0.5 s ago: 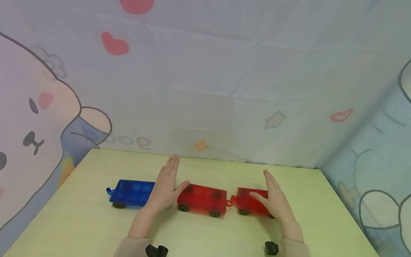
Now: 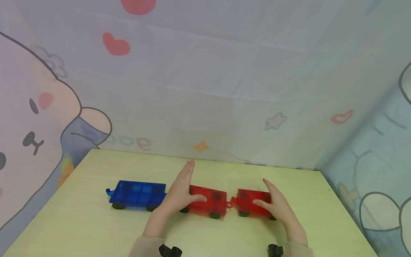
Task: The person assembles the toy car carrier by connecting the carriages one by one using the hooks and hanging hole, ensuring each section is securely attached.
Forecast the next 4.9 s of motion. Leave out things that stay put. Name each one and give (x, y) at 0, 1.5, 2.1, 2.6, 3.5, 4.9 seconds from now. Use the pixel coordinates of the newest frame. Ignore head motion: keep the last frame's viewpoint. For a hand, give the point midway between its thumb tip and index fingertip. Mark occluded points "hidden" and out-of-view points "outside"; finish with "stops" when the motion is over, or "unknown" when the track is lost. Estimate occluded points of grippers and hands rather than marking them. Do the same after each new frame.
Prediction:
left hand: (200, 176) (210, 193) (209, 193) stops
right hand: (254, 185) (255, 195) (255, 195) (255, 196) (252, 196) (251, 196)

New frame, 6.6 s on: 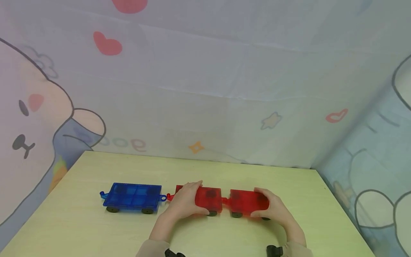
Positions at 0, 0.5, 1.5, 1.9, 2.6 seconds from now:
left hand: (205, 191) (206, 191) (178, 178) (167, 183) (161, 190)
right hand: (248, 196) (248, 194) (210, 187) (199, 189) (198, 193)

